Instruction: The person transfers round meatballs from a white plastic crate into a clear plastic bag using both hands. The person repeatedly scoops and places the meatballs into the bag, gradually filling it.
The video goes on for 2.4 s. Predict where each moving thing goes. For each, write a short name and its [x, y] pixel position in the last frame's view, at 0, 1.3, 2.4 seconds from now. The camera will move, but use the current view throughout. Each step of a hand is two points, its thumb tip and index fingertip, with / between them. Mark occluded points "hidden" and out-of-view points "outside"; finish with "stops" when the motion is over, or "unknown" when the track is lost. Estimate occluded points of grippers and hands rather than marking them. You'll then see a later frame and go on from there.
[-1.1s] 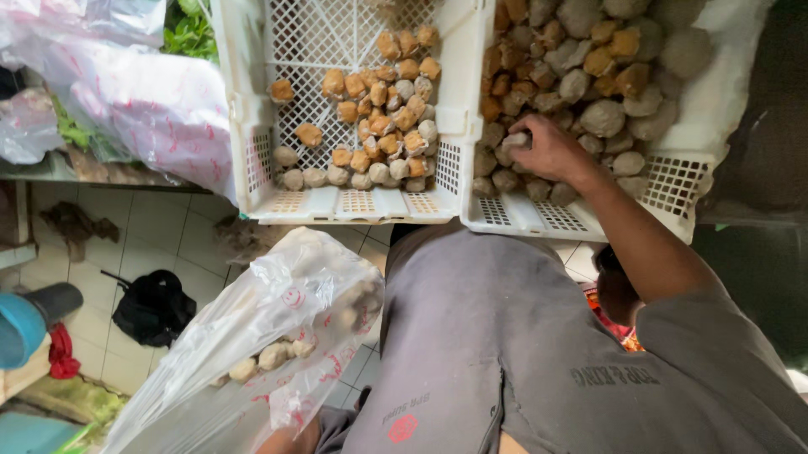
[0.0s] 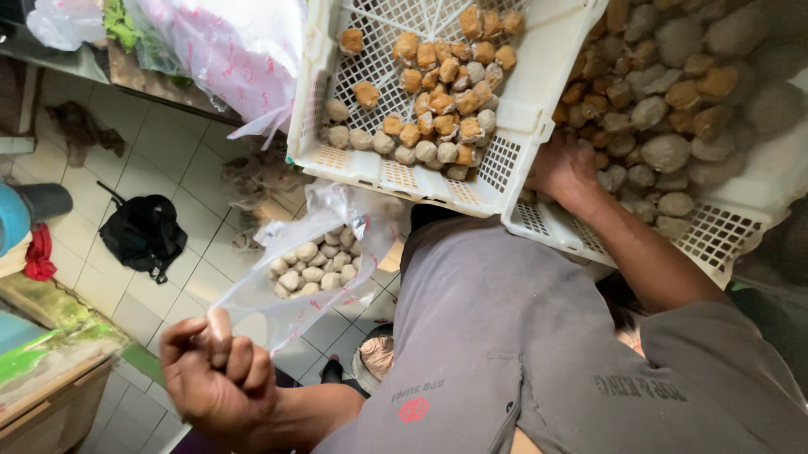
clear plastic bag of meatballs: [309, 265] [408, 45] outside
left hand: [201, 343]/[193, 324] outside outside
right hand: [516, 184]/[529, 138] [529, 171]/[543, 135] [529, 173]/[541, 144]

